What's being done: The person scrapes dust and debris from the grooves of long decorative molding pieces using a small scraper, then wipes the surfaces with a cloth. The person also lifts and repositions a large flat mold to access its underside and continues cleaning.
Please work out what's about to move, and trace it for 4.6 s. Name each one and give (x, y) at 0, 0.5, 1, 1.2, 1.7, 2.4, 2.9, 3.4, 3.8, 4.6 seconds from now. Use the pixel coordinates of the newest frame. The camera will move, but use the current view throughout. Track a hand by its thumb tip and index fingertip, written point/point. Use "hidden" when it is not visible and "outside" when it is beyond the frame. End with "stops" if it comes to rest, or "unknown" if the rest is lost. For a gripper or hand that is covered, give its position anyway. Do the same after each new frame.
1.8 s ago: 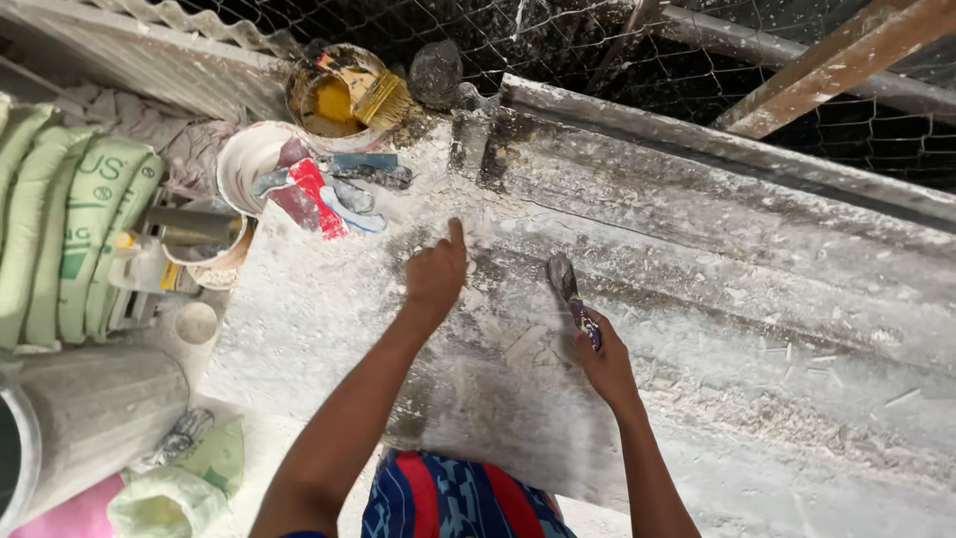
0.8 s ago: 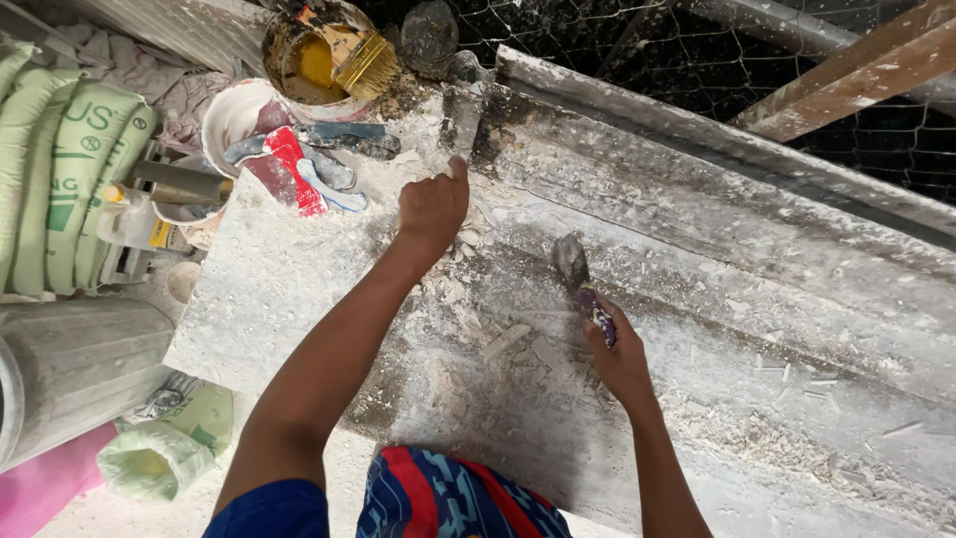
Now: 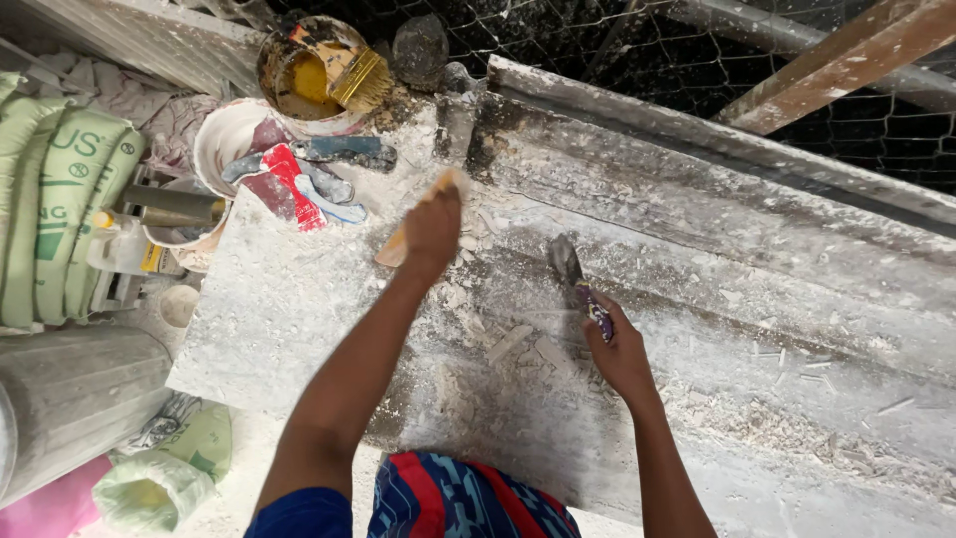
orange plastic scraper: (415, 221) (390, 220) (400, 226) (539, 258) (332, 289) (405, 325) (431, 366) (552, 428) (496, 417) (502, 355)
purple-handled putty knife: (580, 287) (608, 304) (630, 308) (648, 297) (536, 266) (410, 209) stops
left hand: (442, 219)/(445, 183) (427, 194)/(419, 187) (447, 207)/(434, 202) (565, 241)/(555, 231) (327, 256)/(333, 255) (417, 297)/(417, 288) (423, 366)/(422, 349) (584, 459)/(585, 458) (522, 447)/(523, 449) (509, 338)/(485, 333)
right hand: (587, 322)/(595, 294) (610, 338)/(618, 315) (630, 339)/(639, 318) (645, 328)/(659, 308) (536, 289)/(544, 259) (599, 323)/(599, 304) (685, 513)/(690, 499) outside outside (765, 517)/(764, 501)

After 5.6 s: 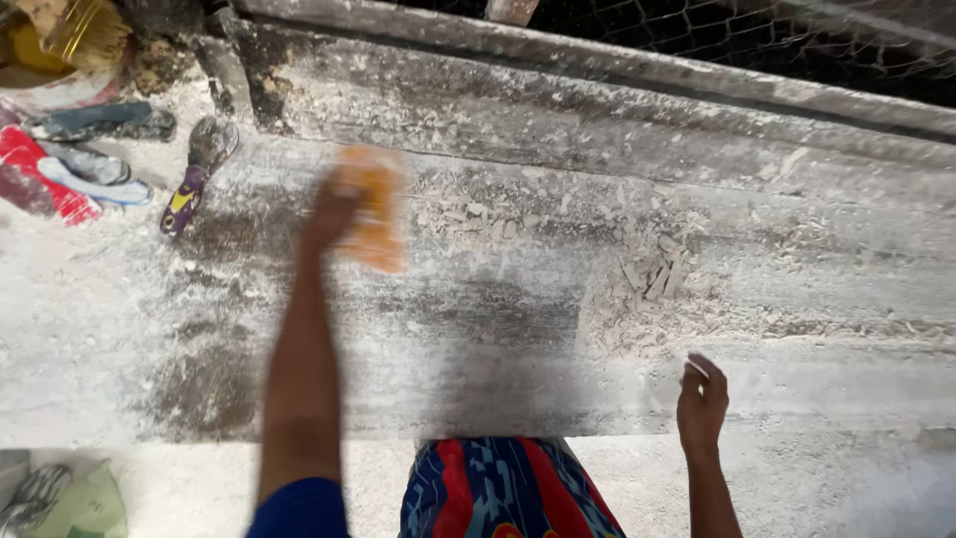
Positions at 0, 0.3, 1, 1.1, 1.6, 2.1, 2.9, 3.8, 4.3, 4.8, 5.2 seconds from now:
orange plastic scraper: (369, 206) (552, 218) (465, 213) (449, 212) (660, 225) (700, 267) (765, 348) (893, 379) (682, 319) (630, 314) (826, 305)
left hand: (367, 180)/(356, 160) (560, 207)/(553, 170) (568, 204)/(556, 192) (514, 205)/(490, 194) (655, 228)/(665, 200) (709, 277)/(696, 260) (756, 356)/(751, 343) (864, 383)/(871, 372) (685, 312)/(666, 301) (639, 314)/(631, 305) (832, 285)/(805, 279)
right hand: (689, 367)/(691, 354) (703, 344)/(704, 331) (748, 371)/(745, 357) (772, 383)/(767, 369) (820, 301)/(808, 293) (810, 298)/(797, 290) (831, 425)/(823, 411) (920, 471)/(909, 457) (886, 386)/(873, 376) (942, 363)/(924, 353) (935, 320)/(917, 309)

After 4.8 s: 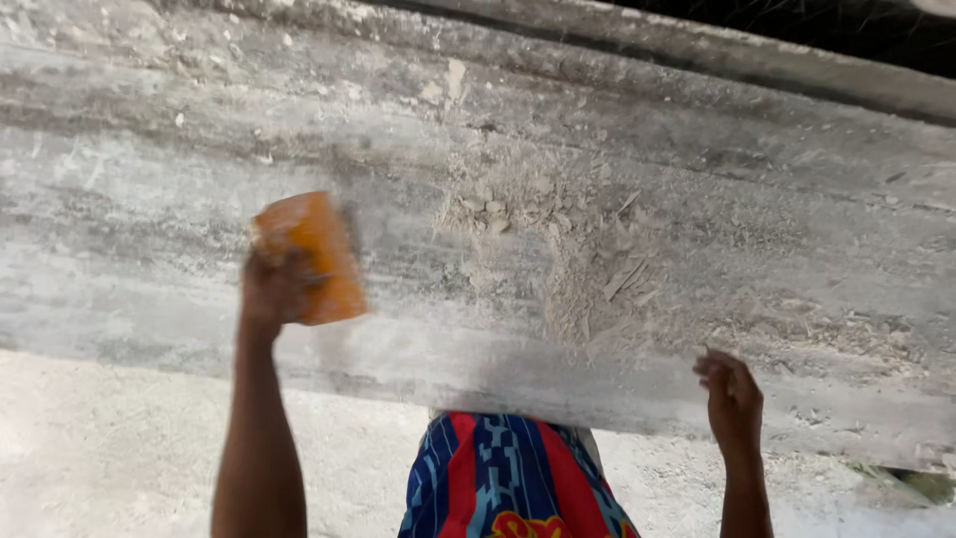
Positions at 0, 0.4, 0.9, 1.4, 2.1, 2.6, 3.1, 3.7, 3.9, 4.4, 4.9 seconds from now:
orange plastic scraper: (312, 259) (603, 282) (410, 180) (357, 143) (499, 207) (626, 287) (425, 285) (550, 275) (670, 288) (622, 371) (688, 385)
left hand: (323, 260)/(322, 250) (605, 257)/(591, 251) (431, 158)/(418, 166) (409, 164)/(384, 158) (500, 215)/(491, 209) (620, 286)/(605, 286) (413, 279)/(403, 272) (554, 266)/(544, 245) (677, 273)/(668, 250) (618, 369)/(609, 347) (710, 394)/(705, 391)
right hand: (715, 361)/(708, 349) (690, 302)/(682, 289) (729, 348)/(726, 336) (750, 412)/(745, 399) (799, 378)/(790, 367) (817, 327)/(803, 317) (870, 440)/(856, 429) (813, 403)/(802, 388) (800, 394)/(790, 380) (819, 534)/(813, 520) outside

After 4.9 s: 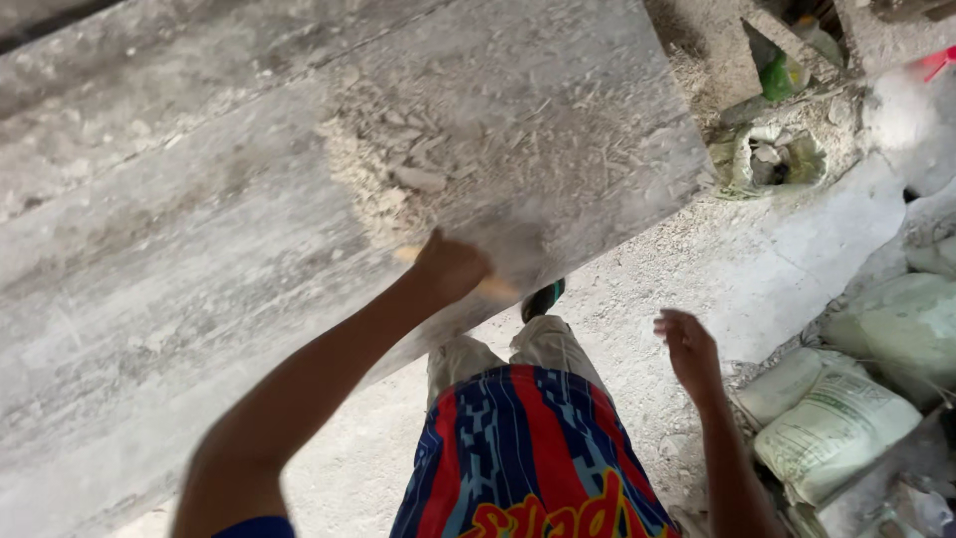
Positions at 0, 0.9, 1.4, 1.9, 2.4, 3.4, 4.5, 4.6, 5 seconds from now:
orange plastic scraper: (456, 272) (632, 208) (533, 190) (384, 219) (276, 268) (453, 89) (478, 76) (528, 38) (468, 95)
left hand: (477, 265)/(477, 265) (654, 199)/(646, 204) (526, 181)/(512, 186) (380, 201)/(374, 213) (300, 271)/(273, 273) (456, 79)/(445, 82) (475, 54)/(469, 69) (528, 25)/(526, 45) (453, 101)/(448, 105)
right hand: (671, 323)/(662, 311) (721, 243)/(711, 233) (686, 189)/(679, 178) (644, 150)/(639, 132) (619, 123)/(610, 114) (686, 143)/(690, 130) (668, 146)/(679, 145) stops

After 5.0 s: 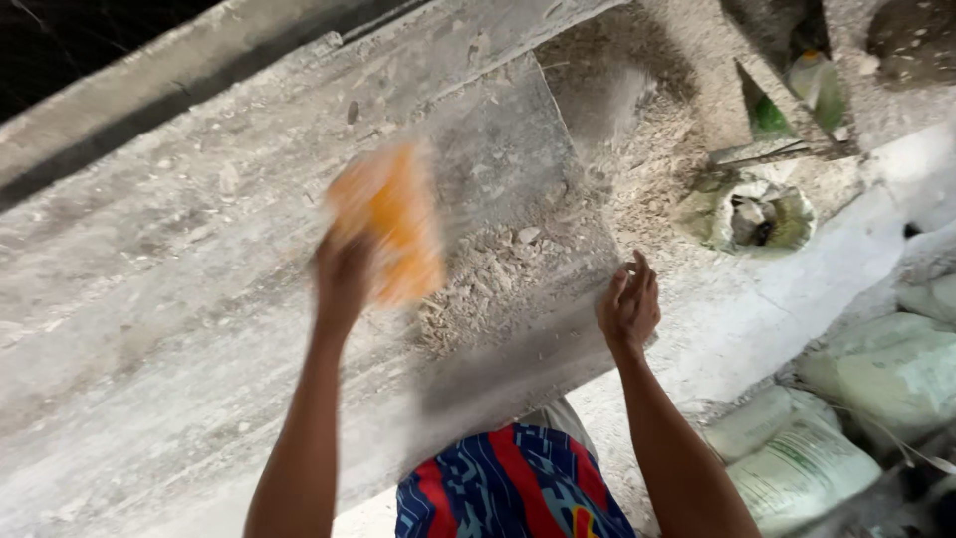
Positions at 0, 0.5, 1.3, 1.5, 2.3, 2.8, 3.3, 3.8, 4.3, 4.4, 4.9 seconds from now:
orange plastic scraper: (390, 224) (555, 189) (628, 251) (717, 173) (613, 61) (347, 413) outside outside outside outside outside
left hand: (370, 237)/(369, 234) (564, 211)/(555, 202) (640, 234)/(638, 243) (661, 192)/(682, 172) (594, 102)/(585, 95) (348, 420)/(345, 403) outside outside outside outside outside
right hand: (621, 269)/(637, 251) (633, 273)/(653, 247) (717, 313)/(734, 288) (685, 293)/(705, 271) (605, 246)/(620, 221) (544, 220)/(555, 181) (219, 485)/(208, 460) outside outside outside outside

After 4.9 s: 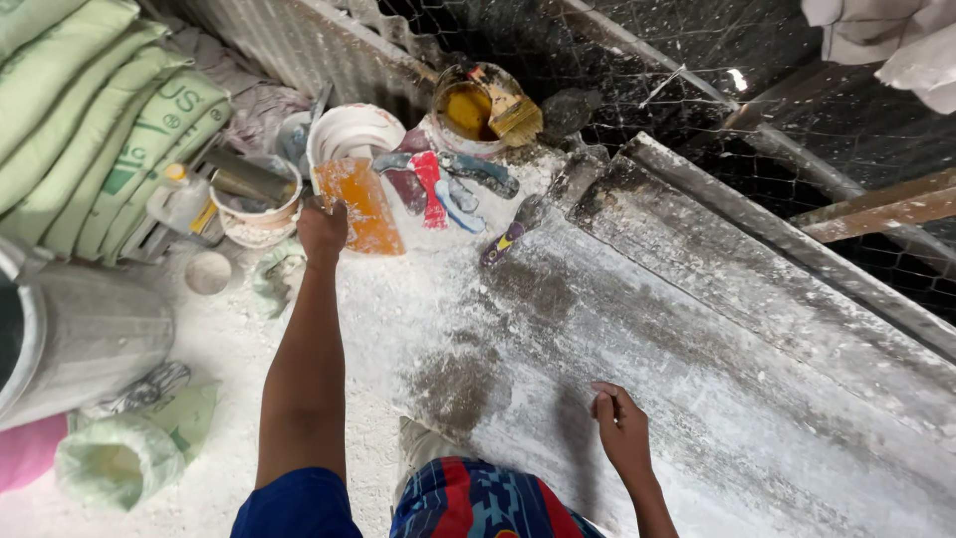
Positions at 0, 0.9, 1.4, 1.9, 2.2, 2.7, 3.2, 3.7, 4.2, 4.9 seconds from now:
orange plastic scraper: (358, 206) (397, 157) (397, 157) (397, 157) hidden hidden hidden hidden hidden hidden
purple-handled putty knife: (512, 232) (512, 232) (520, 234) (486, 214) stops
long brown-faced cornice mold: (777, 314) (777, 314) (777, 314) (777, 314) (878, 362) (824, 353) (756, 527) (729, 525) (703, 533) (688, 534)
left hand: (345, 191)/(325, 192) (411, 215)/(393, 207) (504, 265)/(515, 239) (508, 245)/(512, 215) (669, 226)/(697, 200) (640, 272)/(646, 256) (522, 483)/(523, 477) (494, 460)/(496, 455) (480, 469)/(480, 454) (480, 478)/(492, 448)
right hand: (601, 394)/(591, 386) (583, 403)/(575, 394) (585, 412)/(577, 405) (589, 429)/(618, 416) (578, 428)/(624, 420) (578, 424)/(616, 415) outside outside outside outside

